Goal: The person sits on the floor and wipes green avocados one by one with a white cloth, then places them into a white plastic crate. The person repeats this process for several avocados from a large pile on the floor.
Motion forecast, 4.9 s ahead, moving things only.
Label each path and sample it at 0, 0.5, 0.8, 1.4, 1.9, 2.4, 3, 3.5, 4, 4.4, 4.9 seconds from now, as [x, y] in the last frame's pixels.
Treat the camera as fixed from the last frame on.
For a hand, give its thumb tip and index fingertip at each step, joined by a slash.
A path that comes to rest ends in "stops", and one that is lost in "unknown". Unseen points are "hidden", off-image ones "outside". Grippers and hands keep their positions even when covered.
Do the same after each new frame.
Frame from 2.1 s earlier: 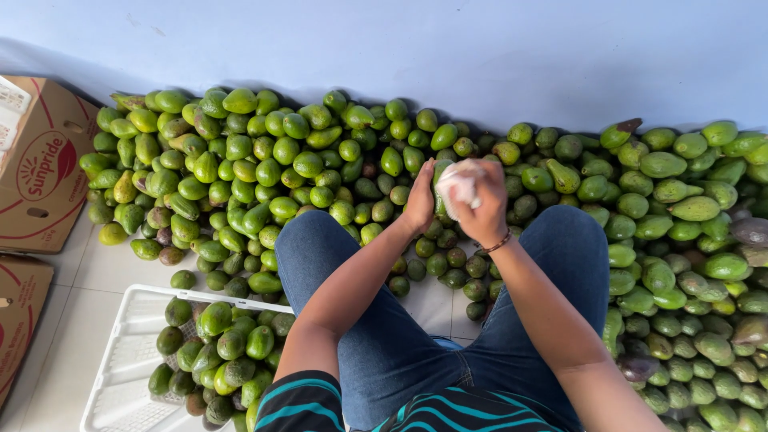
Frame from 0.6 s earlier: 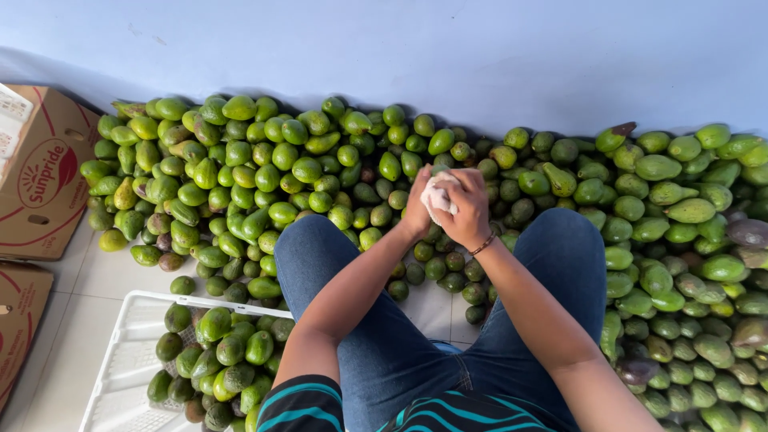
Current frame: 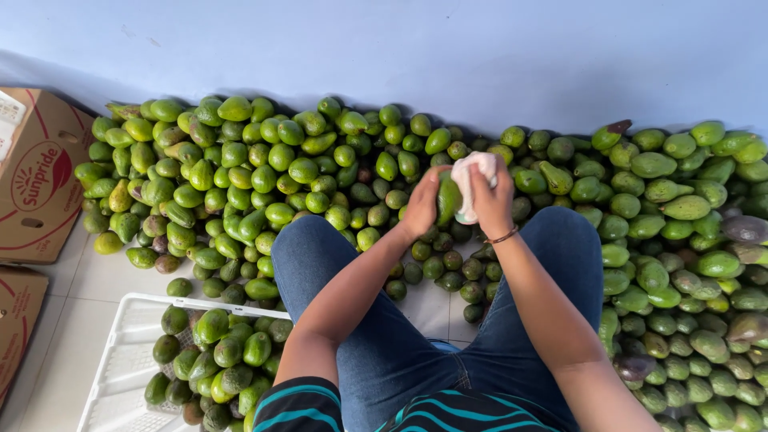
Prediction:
large green avocado: [449, 197] [453, 203] [439, 191] [443, 198] [439, 189] [455, 198] [443, 195] [438, 183] [455, 206] [437, 182] [454, 196]
white cloth: [473, 179] [470, 179] [460, 187] [457, 182] [454, 186] [481, 176] [460, 179] [453, 191] [471, 177] [446, 194] [483, 175]
left hand: [431, 173]/[453, 167] [442, 183]/[455, 174] [414, 169]/[441, 162] [430, 174]/[448, 168] [427, 167]/[449, 163] [440, 172]/[460, 169] [430, 173]/[445, 169] [422, 169]/[439, 163] [443, 183]/[455, 173] [423, 175]/[441, 167] [435, 175]/[458, 168]
right hand: [473, 165]/[478, 165] [471, 161]/[476, 167] [461, 174]/[464, 175] [457, 165]/[462, 166] [446, 181]/[455, 175] [486, 162]/[489, 167] [458, 165]/[466, 167] [445, 187]/[451, 181] [472, 161]/[478, 164] [438, 193]/[444, 186] [486, 161]/[488, 162]

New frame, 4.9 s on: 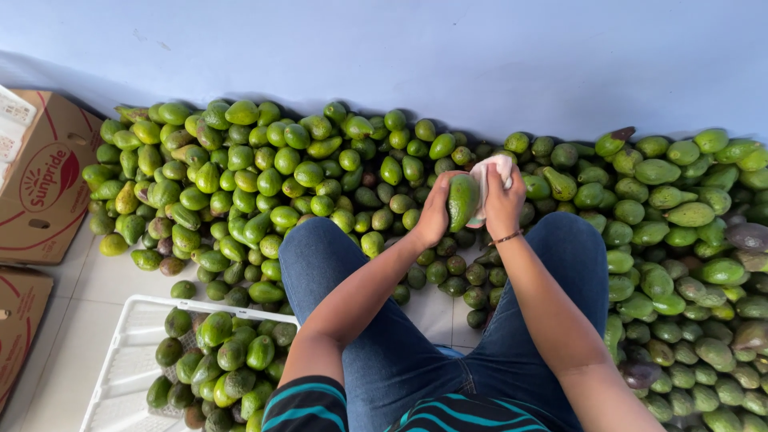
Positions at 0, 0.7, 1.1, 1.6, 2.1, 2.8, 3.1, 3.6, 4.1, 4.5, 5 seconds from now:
large green avocado: [461, 200] [454, 203] [448, 198] [465, 213] [458, 213] [467, 211] [455, 213] [465, 212] [443, 187] [454, 200] [439, 190]
white cloth: [490, 180] [476, 184] [463, 195] [480, 184] [474, 191] [489, 183] [469, 191] [481, 185] [449, 203] [478, 182] [459, 195]
left hand: [442, 180]/[465, 173] [439, 180]/[451, 171] [435, 180]/[456, 176] [457, 193]/[464, 180] [445, 185]/[463, 184] [453, 189]/[471, 187] [442, 183]/[458, 177] [451, 194]/[469, 191] [429, 176]/[428, 167] [439, 177]/[439, 168] [427, 179]/[427, 171]
right hand: [493, 167]/[495, 168] [475, 169]/[482, 171] [454, 190]/[461, 187] [476, 172]/[485, 174] [470, 180]/[472, 179] [489, 172]/[492, 173] [465, 181]/[470, 177] [478, 168]/[479, 170] [440, 202]/[446, 195] [480, 168]/[487, 173] [450, 192]/[457, 186]

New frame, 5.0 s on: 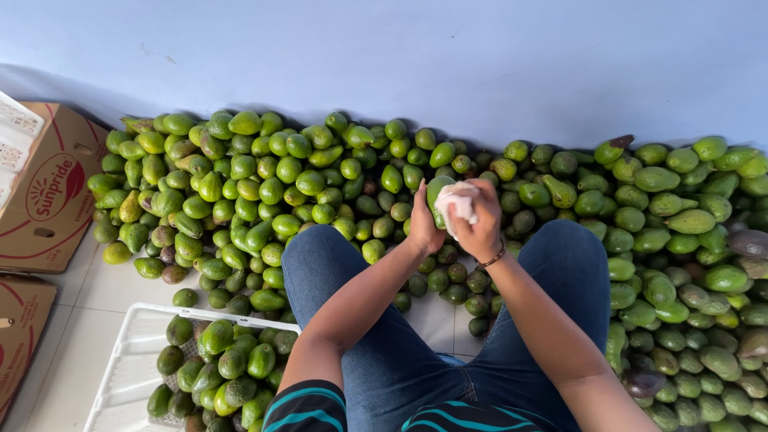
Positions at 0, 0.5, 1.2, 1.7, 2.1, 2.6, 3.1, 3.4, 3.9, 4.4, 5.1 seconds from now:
large green avocado: [438, 198] [461, 214] [455, 212] [467, 221] [462, 223] [467, 228] [444, 201] [444, 189] [456, 214] stops
white cloth: [457, 203] [482, 188] [477, 190] [483, 193] [482, 193] [480, 198] [485, 197] [454, 206] [475, 193] stops
left hand: [426, 187]/[427, 180] [455, 195]/[471, 182] [441, 189]/[450, 179] [462, 200]/[472, 195] [457, 202]/[457, 174] [463, 206]/[463, 176] [432, 183]/[443, 174] [430, 177]/[443, 167] [452, 190]/[460, 186] [461, 198]/[468, 196] [451, 191]/[463, 190]
right hand: [449, 200]/[455, 195] [482, 174]/[486, 174] [476, 178]/[478, 180] [478, 176]/[479, 176] [470, 178]/[470, 178] [470, 188]/[468, 185] [499, 171]/[493, 174] [444, 207]/[450, 198] [474, 177]/[480, 181] stops

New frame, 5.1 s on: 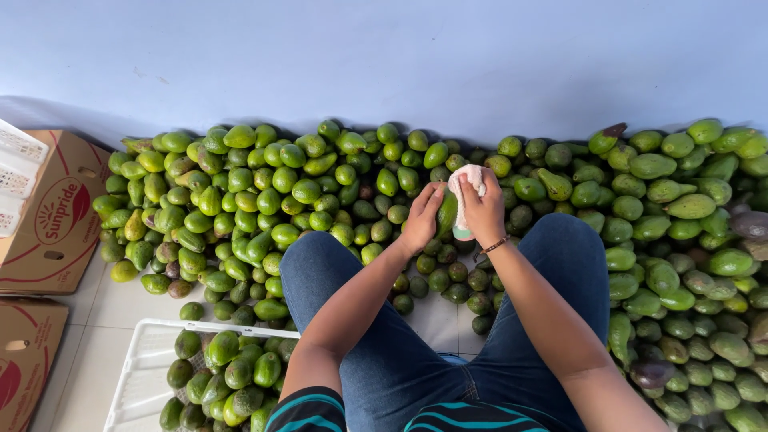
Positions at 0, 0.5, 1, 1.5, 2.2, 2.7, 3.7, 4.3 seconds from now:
left hand: [439, 190]/[452, 188] [434, 185]/[446, 177] [443, 191]/[452, 186] [433, 185]/[445, 181] [444, 190]/[458, 187] [452, 202]/[460, 202] [440, 186]/[444, 177] [434, 188]/[436, 181]

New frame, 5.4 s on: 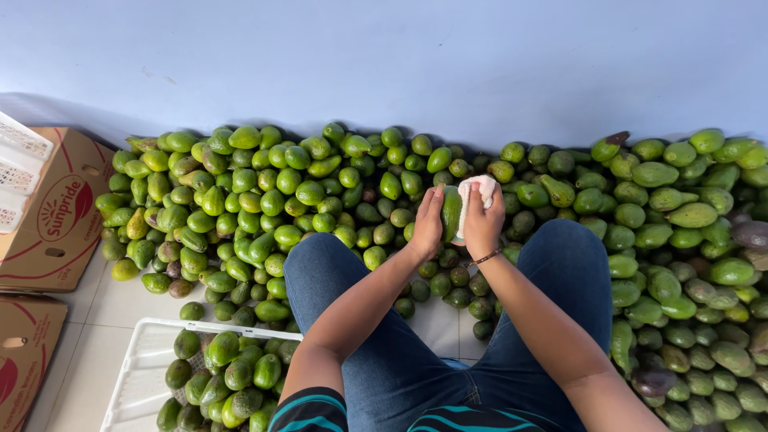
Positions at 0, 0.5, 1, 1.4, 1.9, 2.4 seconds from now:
large green avocado: [451, 212] [435, 196] [453, 212] [438, 200] [453, 213] [442, 199]
white cloth: [475, 196] [442, 212] [477, 195] [458, 207] [480, 196] [442, 222]
left hand: [438, 191]/[447, 189] [423, 186]/[437, 187] [440, 192]/[448, 187] [419, 183]/[434, 176] [434, 189]/[449, 188] [428, 182]/[444, 186]
right hand: [475, 185]/[476, 188] [433, 211]/[439, 205] [479, 186]/[480, 186] [454, 199]/[461, 194] [481, 185]/[484, 183] [434, 221]/[438, 216]

